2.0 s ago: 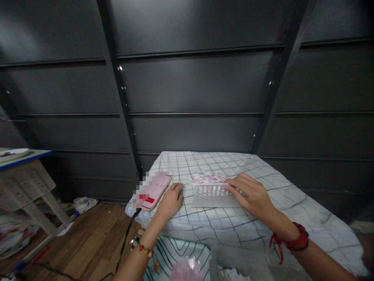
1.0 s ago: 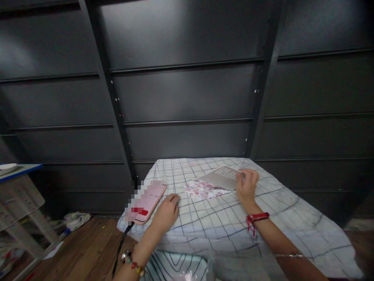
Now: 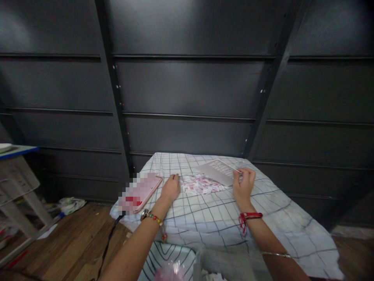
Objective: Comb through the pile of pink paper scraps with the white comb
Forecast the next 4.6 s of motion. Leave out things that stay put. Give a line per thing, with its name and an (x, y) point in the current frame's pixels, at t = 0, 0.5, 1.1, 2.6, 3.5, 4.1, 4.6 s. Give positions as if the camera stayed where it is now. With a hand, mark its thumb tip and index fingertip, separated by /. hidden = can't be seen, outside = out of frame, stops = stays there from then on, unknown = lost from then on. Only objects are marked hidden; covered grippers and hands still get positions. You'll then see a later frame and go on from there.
white plastic comb: (219, 173) (218, 179) (217, 175) (218, 176) (230, 178) (232, 193) (237, 197)
left hand: (176, 182)/(179, 175) (175, 183)/(179, 176) (177, 183)/(181, 177) (179, 182)/(184, 178) (179, 184)/(185, 180) (173, 196)/(177, 187) (172, 197)/(177, 189)
right hand: (235, 172)/(236, 171) (230, 172)/(235, 171) (230, 172)/(235, 167) (231, 171)/(240, 162) (247, 174)/(251, 167) (248, 190)/(249, 183) (255, 195)/(258, 188)

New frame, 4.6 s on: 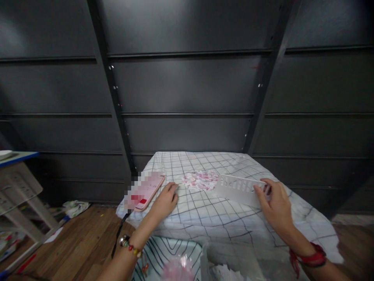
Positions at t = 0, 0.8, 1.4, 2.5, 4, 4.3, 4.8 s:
white plastic comb: (240, 190) (237, 200) (226, 214) (220, 183) (217, 192) (217, 192) (220, 197)
right hand: (257, 187)/(259, 181) (255, 196)/(257, 191) (244, 209)/(246, 203) (232, 178)/(233, 173) (230, 183)/(231, 177) (230, 183)/(232, 179) (235, 188)/(236, 183)

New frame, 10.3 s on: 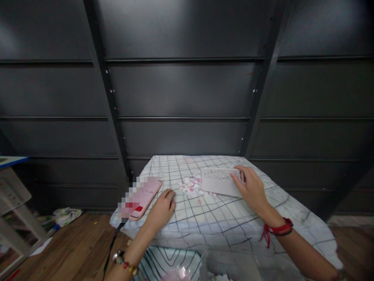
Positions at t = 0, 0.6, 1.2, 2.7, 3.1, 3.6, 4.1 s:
white plastic comb: (223, 182) (222, 185) (220, 186) (220, 187) (221, 187) (216, 188) (215, 186)
right hand: (233, 175)/(234, 169) (232, 179)/(233, 173) (230, 180)/(230, 174) (231, 181)/(231, 175) (232, 181)/(232, 176) (228, 185)/(228, 179) (226, 180)/(225, 175)

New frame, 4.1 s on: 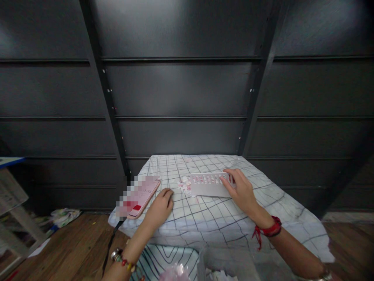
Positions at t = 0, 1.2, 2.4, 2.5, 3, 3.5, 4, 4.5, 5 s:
white plastic comb: (212, 184) (215, 185) (217, 184) (217, 183) (221, 184) (223, 189) (217, 194) (210, 196) (207, 193)
right hand: (222, 178)/(222, 173) (225, 180)/(224, 174) (227, 178)/(227, 173) (227, 178)/(227, 173) (233, 179)/(234, 174) (233, 185)/(234, 180) (230, 187)/(232, 183) (223, 190)/(225, 186) (222, 189)/(224, 185)

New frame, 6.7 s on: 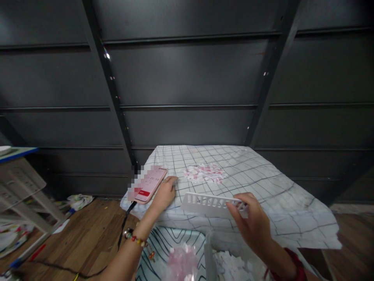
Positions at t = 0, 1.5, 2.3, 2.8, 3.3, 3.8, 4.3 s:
white plastic comb: (213, 207) (221, 177) (233, 170) (233, 172) (241, 174) (247, 175) (247, 179)
pile of pink paper scraps: (203, 174) (196, 174) (204, 173) (204, 172) (209, 173) stops
left hand: (171, 187)/(179, 179) (177, 187)/(182, 182) (187, 174)/(188, 170) (187, 174)/(187, 170) (189, 176)/(192, 172) stops
right hand: (230, 203)/(231, 201) (235, 172)/(238, 168) (248, 162)/(245, 161) (248, 163)/(245, 162) (258, 164)/(256, 163) (264, 165)/(262, 164) (265, 169)/(263, 168)

